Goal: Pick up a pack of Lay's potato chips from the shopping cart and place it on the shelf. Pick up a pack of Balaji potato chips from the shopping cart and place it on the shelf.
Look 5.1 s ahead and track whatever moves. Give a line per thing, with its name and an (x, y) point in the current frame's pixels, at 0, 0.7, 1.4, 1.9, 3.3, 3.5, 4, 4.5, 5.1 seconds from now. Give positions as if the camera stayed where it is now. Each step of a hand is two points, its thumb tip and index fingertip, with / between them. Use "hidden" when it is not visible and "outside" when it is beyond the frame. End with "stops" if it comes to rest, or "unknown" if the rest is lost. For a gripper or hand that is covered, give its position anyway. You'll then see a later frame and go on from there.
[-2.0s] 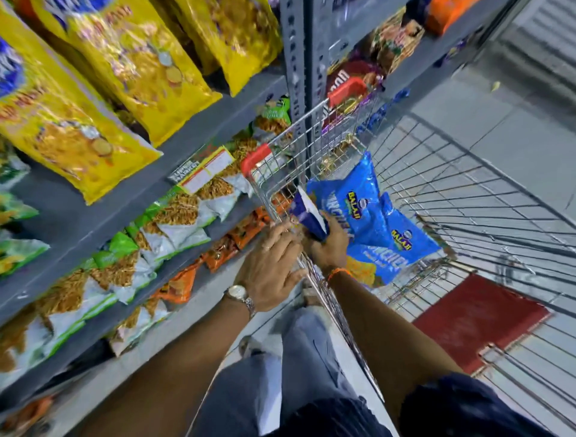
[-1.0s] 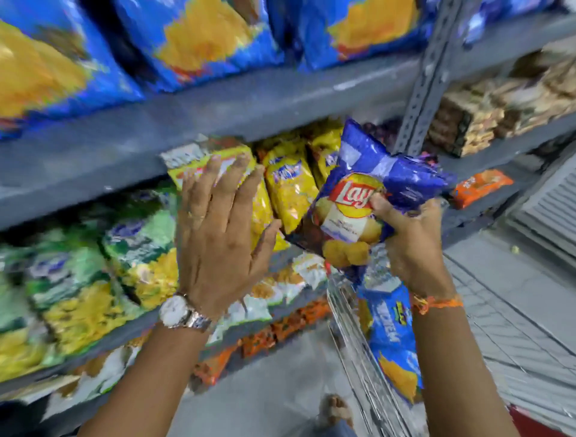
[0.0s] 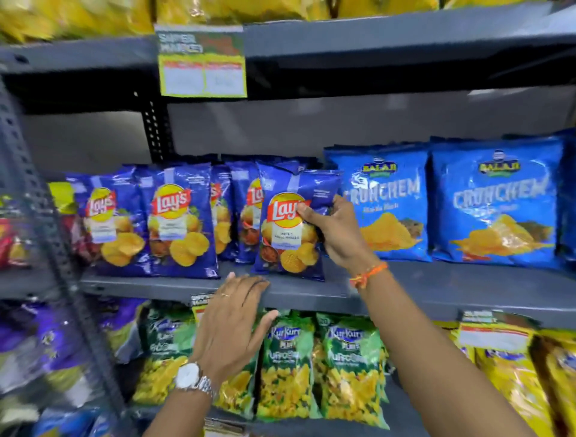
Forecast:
dark blue Lay's chips pack: (292, 219) (275, 224) (274, 232) stops
blue Balaji Crunchem chips pack: outside outside outside outside outside outside outside (475, 221) (463, 220)
left hand: (274, 307)/(264, 284) (292, 318)/(282, 286) (381, 337)/(375, 296) outside outside outside (481, 317)/(456, 284) (427, 309)/(418, 283) (425, 311)/(418, 282)
right hand: (296, 211)/(300, 199) (278, 212)/(300, 192) (509, 251)/(529, 235) outside outside outside outside (562, 193)/(559, 194) outside/(570, 210)

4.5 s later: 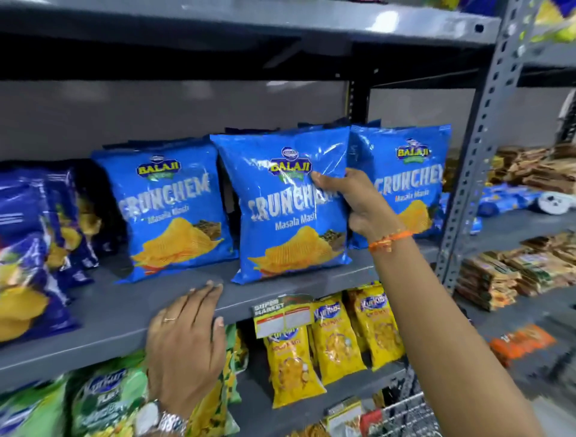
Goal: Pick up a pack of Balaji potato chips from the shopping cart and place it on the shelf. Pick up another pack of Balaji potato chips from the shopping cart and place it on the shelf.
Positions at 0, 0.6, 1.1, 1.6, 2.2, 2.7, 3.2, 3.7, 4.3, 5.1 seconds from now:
blue Balaji Crunchem chips pack: (288, 205) (285, 205) (266, 204) stops
blue Balaji Crunchem chips pack: outside outside outside outside outside outside (488, 424) (374, 278) (166, 222) (163, 226)
left hand: (216, 317)/(215, 288) (217, 319)/(216, 287) (318, 383)/(321, 351) outside outside outside outside (179, 353)/(164, 306) (152, 369)/(125, 332) (136, 379)/(106, 333)
right hand: (309, 179)/(310, 179) (324, 190)/(328, 190) (465, 352)/(458, 345) outside outside outside outside/(516, 435) (372, 313)/(404, 270) (164, 231)/(191, 209) (169, 239)/(202, 200)

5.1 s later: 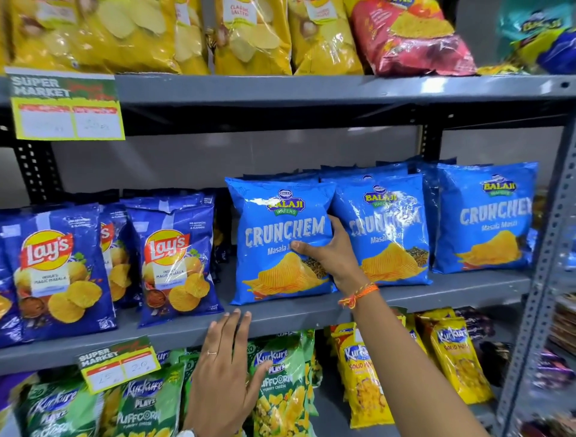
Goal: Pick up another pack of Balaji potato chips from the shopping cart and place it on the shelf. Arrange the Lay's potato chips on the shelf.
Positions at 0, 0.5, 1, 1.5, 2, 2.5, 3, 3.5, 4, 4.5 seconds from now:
blue Balaji Crunchem chips pack: (283, 240) (282, 243) (282, 243) (282, 243) (284, 241) (287, 238) (294, 236) stops
left hand: (268, 356)/(242, 319) (273, 350)/(236, 324) (274, 348)/(239, 317) (274, 347)/(238, 323) (267, 355)/(240, 318) (259, 360)/(238, 315) (163, 390)/(156, 346) (74, 377)/(74, 340) stops
right hand: (293, 248)/(313, 221) (397, 249)/(438, 232) (406, 260)/(413, 245) (400, 246)/(437, 228) (303, 255)/(322, 228) (300, 253)/(338, 209) (159, 283)/(195, 236) (155, 279)/(200, 241) (160, 251)/(191, 249) (147, 250)/(191, 250)

